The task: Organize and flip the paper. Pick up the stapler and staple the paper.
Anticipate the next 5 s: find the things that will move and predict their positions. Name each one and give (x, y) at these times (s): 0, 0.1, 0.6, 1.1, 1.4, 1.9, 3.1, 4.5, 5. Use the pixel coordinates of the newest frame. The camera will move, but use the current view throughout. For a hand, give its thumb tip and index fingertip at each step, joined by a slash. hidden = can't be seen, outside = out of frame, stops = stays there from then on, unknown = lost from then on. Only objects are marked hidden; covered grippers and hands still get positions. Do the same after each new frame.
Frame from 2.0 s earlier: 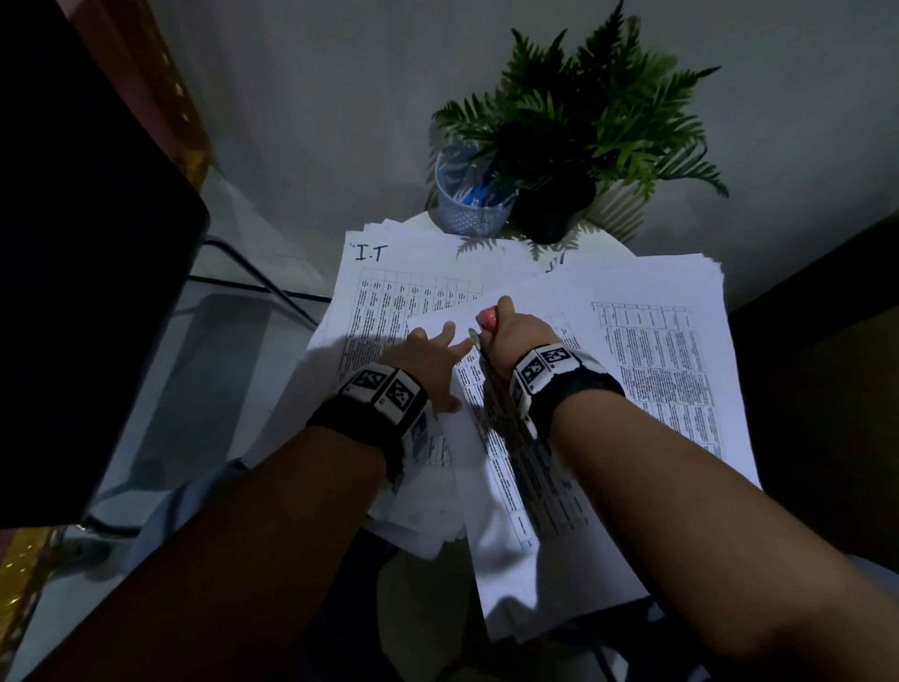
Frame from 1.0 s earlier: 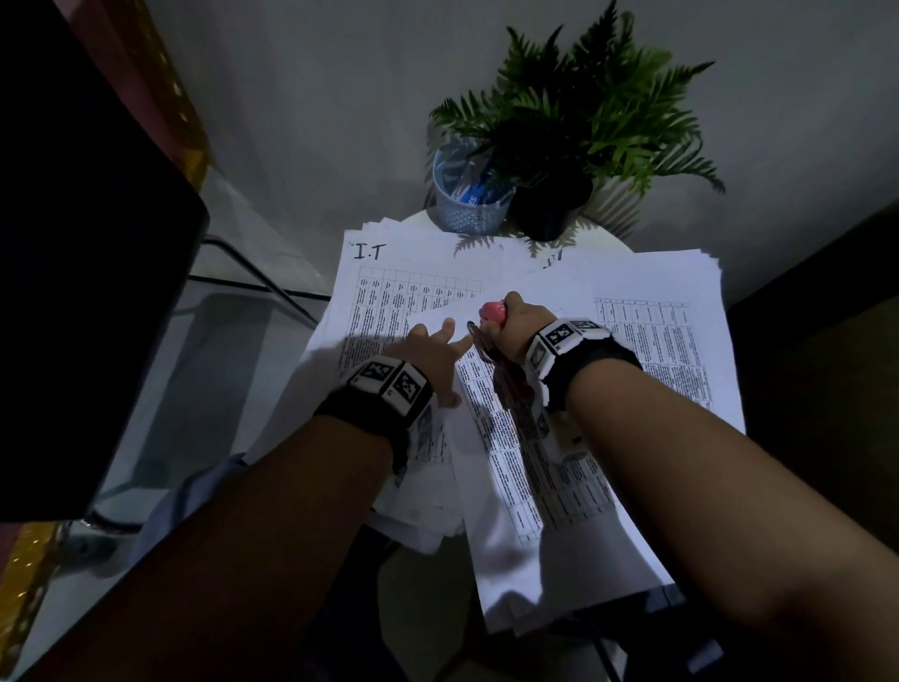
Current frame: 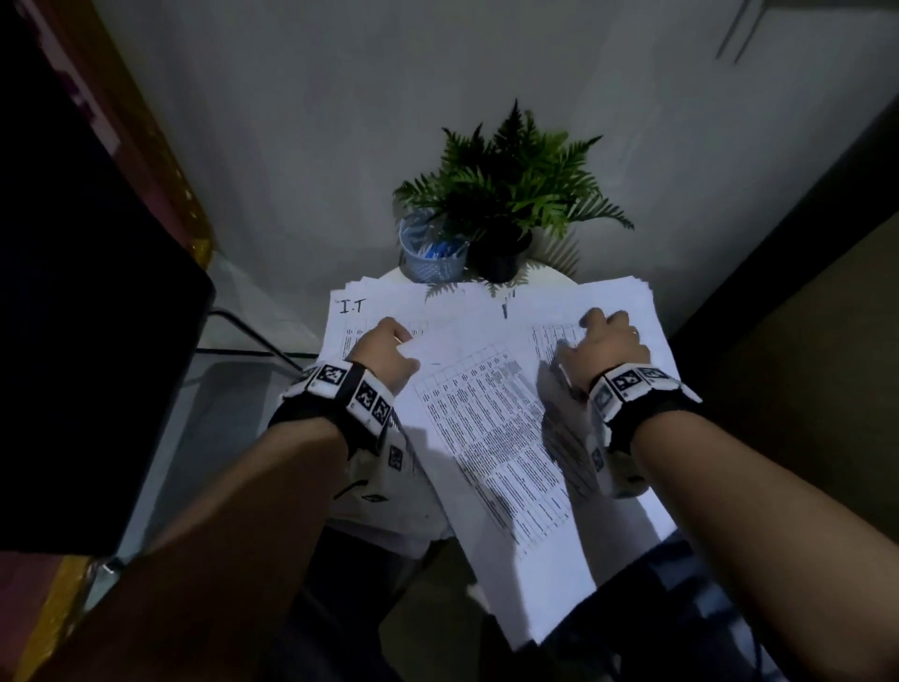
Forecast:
red stapler: hidden hidden hidden (630, 409) (630, 409) (630, 409) (597, 377) (446, 346) (451, 345)
set of printed table sheets: (499, 450) (489, 436) (483, 421) (489, 435) (483, 445) (489, 424) (466, 429) (495, 453) (495, 454)
left hand: (415, 362)/(409, 345) (407, 351)/(412, 331) (407, 357)/(426, 349) (438, 353)/(437, 350) (430, 354)/(430, 352) (412, 342)/(403, 330) (355, 379)/(382, 332) (404, 398)/(437, 364) unknown
right hand: (565, 343)/(583, 328) (529, 343)/(540, 337) (452, 352)/(454, 354) (469, 361)/(468, 380) (522, 322)/(512, 329) (815, 322)/(802, 334) (579, 391)/(611, 370) (448, 361)/(469, 348) (455, 365)/(473, 349)

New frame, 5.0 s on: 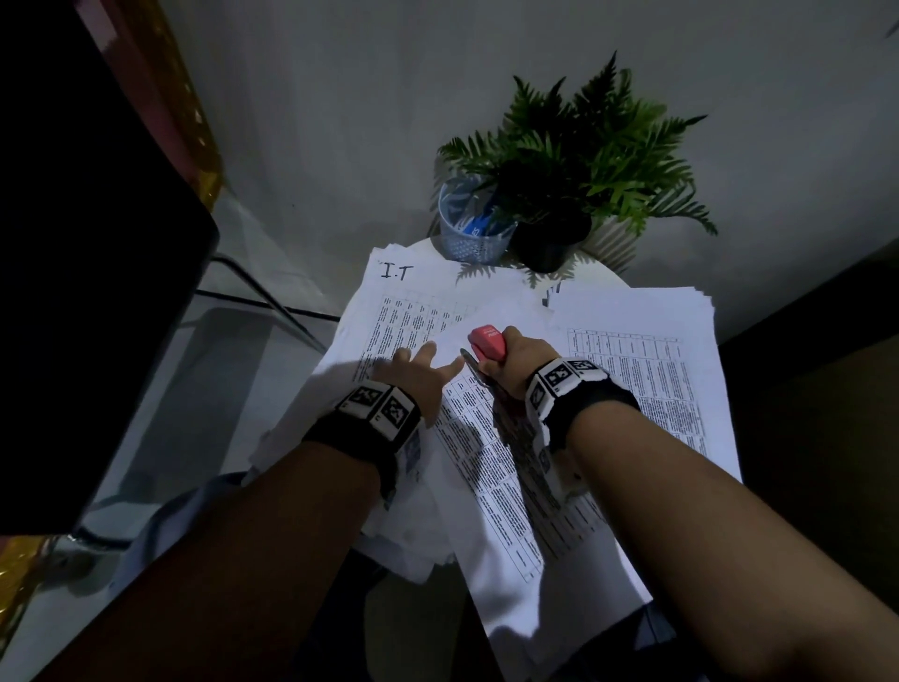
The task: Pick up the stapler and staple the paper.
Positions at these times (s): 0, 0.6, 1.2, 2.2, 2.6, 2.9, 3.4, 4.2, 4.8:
red stapler: (489, 346) (498, 351) (628, 365) (682, 420) (682, 420) (682, 420) (682, 420) (682, 420) hidden
set of printed table sheets: (514, 470) (514, 470) (516, 455) (530, 504) (543, 498) (550, 505) (554, 500) (568, 472) (596, 442)
right hand: (483, 362)/(504, 347) (492, 367)/(513, 351) (603, 373)/(651, 357) (542, 390)/(550, 412) (557, 397)/(554, 413) (640, 338)/(631, 356) outside (866, 378)/(862, 366) (782, 319)/(809, 279)

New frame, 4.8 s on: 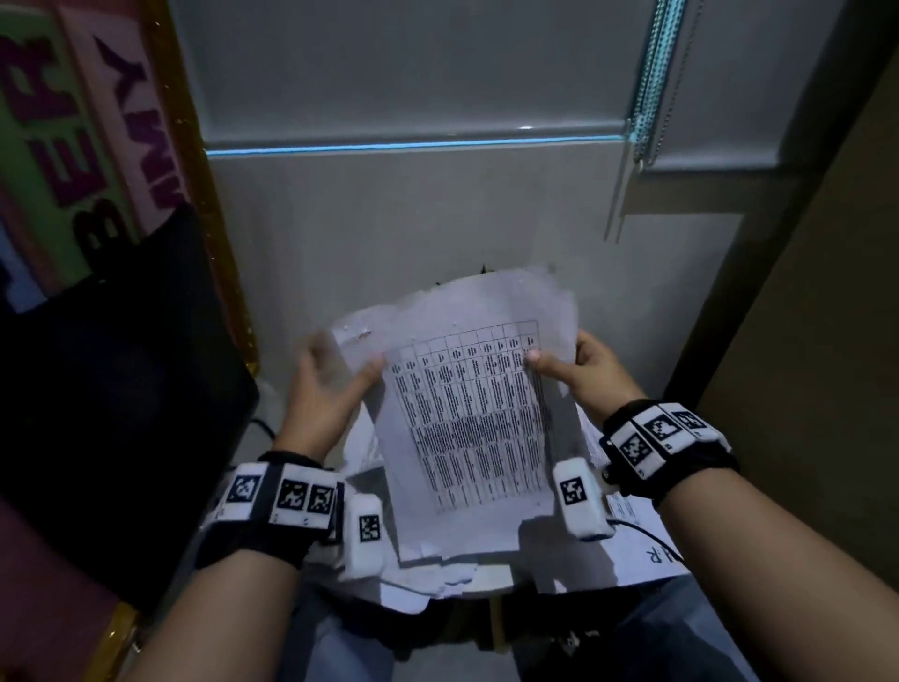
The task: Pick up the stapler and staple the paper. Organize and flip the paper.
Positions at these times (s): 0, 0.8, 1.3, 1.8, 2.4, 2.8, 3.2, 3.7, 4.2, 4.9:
red stapler: hidden hidden hidden hidden hidden hidden hidden (551, 441) (572, 367) (572, 380)
set of printed table sheets: (471, 422) (465, 403) (486, 398) (453, 412) (455, 436) (440, 463) (434, 448) (433, 438) (432, 441) (421, 470)
left hand: (389, 355)/(337, 335) (403, 396)/(393, 383) (423, 389)/(419, 363) (357, 400)/(340, 390) (364, 441)/(355, 438) (401, 395)/(370, 360) (460, 396)/(474, 378) (457, 400)/(468, 380) (465, 398)/(476, 378) (476, 398)/(496, 371)
right hand: (529, 356)/(532, 339) (512, 375)/(534, 352) (534, 349)/(543, 323) (562, 374)/(570, 354) (552, 426)/(556, 421) (528, 430)/(522, 414) (512, 400)/(510, 416) (543, 454)/(567, 449) (532, 369)/(563, 365) (542, 351)/(555, 362)

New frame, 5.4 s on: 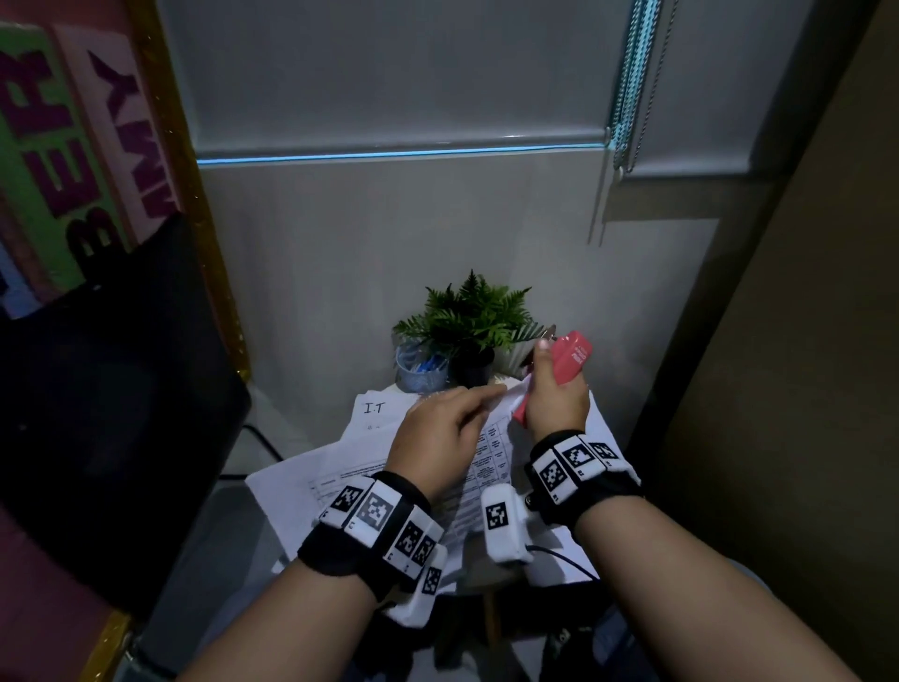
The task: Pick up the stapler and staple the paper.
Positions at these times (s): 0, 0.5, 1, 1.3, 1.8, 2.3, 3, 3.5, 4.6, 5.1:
red stapler: (559, 368) (605, 361) (532, 461) (591, 469) (589, 454) (579, 446) (526, 420) (571, 417) (448, 447) (442, 445)
set of printed table sheets: (407, 471) (445, 458) (471, 463) (544, 499) (586, 480) stops
set of printed sheets marked I.T: (377, 418) (377, 418) (377, 418) (377, 418) (377, 418) (402, 477) (432, 402) (476, 492) (479, 529) (473, 528)
left hand: (483, 409)/(506, 379) (400, 396)/(401, 392) (412, 423)/(402, 416) (383, 496)/(382, 499) (381, 495)/(346, 473) (360, 474)/(342, 469) (376, 422)/(374, 427) (423, 460)/(407, 427) (429, 489)/(429, 454) (428, 494)/(431, 449)
right hand: (543, 340)/(536, 358) (601, 321)/(593, 340) (509, 428)/(510, 456) (563, 443)/(581, 467) (567, 440)/(591, 459) (554, 428)/(579, 447) (508, 393)/(505, 419) (551, 378)/(553, 405) (441, 452)/(458, 443) (438, 451)/(445, 422)

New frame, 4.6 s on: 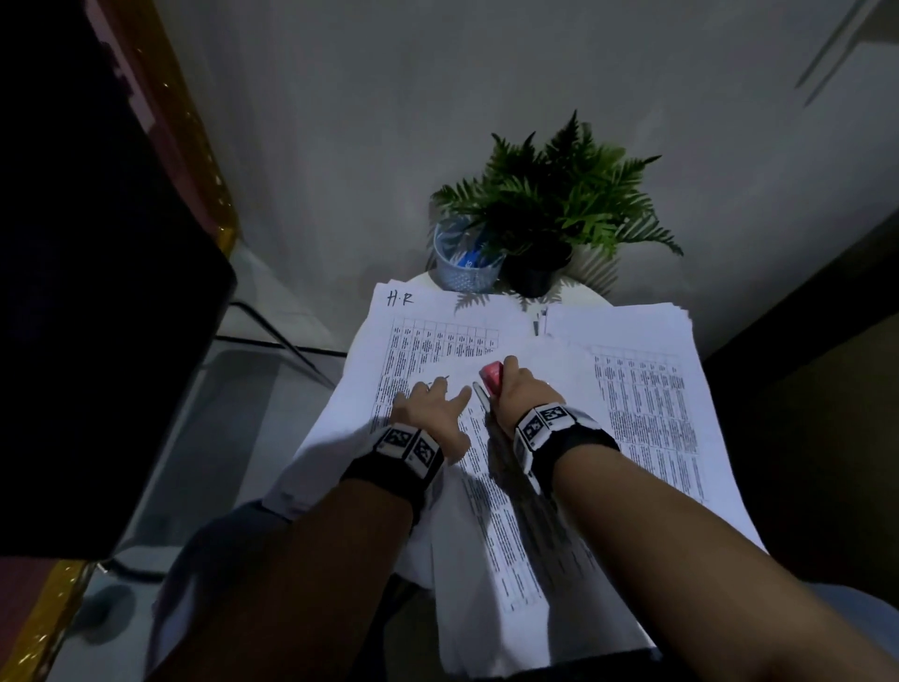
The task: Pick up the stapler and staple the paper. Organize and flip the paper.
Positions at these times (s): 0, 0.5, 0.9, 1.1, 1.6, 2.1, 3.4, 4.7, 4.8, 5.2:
red stapler: (493, 378) (485, 372) (488, 372) (488, 371) (492, 370) (606, 387) hidden (678, 455) stops
set of printed sheets marked I.T: (527, 499) (523, 477) (529, 477) (529, 479) (532, 477) (571, 488) hidden hidden hidden hidden
left hand: (464, 431)/(466, 381) (462, 435)/(470, 376) (458, 433)/(469, 378) (458, 433)/(470, 378) (457, 435)/(471, 377) (459, 416)/(437, 353) (539, 402)/(554, 396) (492, 366)/(489, 372) (488, 362)/(484, 374) (454, 349)/(456, 351)
right hand: (484, 386)/(506, 373) (480, 381)/(492, 341) (485, 376)/(489, 351) (486, 375)/(490, 345) (490, 378)/(494, 350) (601, 395)/(615, 372) (555, 383)/(560, 410) outside outside (773, 383)/(765, 396)

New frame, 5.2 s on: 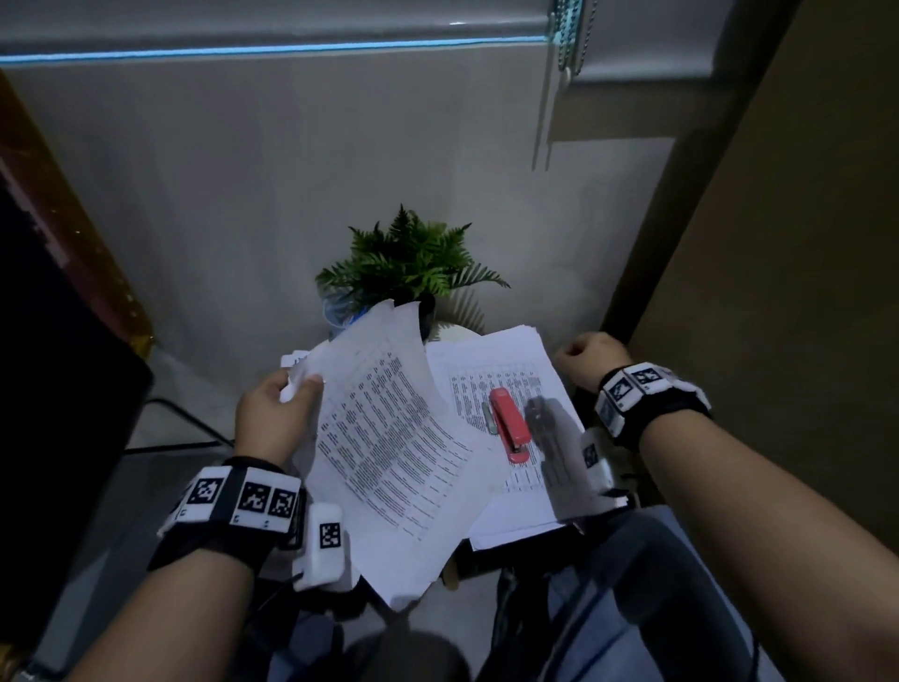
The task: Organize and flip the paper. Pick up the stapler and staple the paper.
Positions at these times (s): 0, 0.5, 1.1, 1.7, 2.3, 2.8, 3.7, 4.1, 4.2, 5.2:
red stapler: (508, 423) (499, 407) (388, 409) (374, 402) (380, 403) (419, 400) (491, 385) stops
set of printed sheets marked I.T: (393, 443) (384, 469) (420, 498) (413, 498) (412, 497) (416, 495) (373, 435) (390, 443) (393, 443) (410, 454)
left hand: (315, 375)/(319, 377) (283, 434)/(296, 418) (321, 463)/(350, 413) (334, 458)/(360, 421) (339, 452)/(360, 411) (352, 439)/(334, 410) (334, 413)/(349, 384) (346, 415)/(360, 383) (348, 415)/(362, 383) (334, 377)/(337, 374)
right hand: (558, 357)/(557, 367) (488, 419)/(519, 406) (388, 422)/(406, 409) (367, 408)/(389, 397) (379, 411)/(393, 399) (412, 406)/(431, 393) (367, 370)/(370, 375) (380, 373)/(386, 378) (383, 373)/(387, 380) (531, 344)/(538, 350)

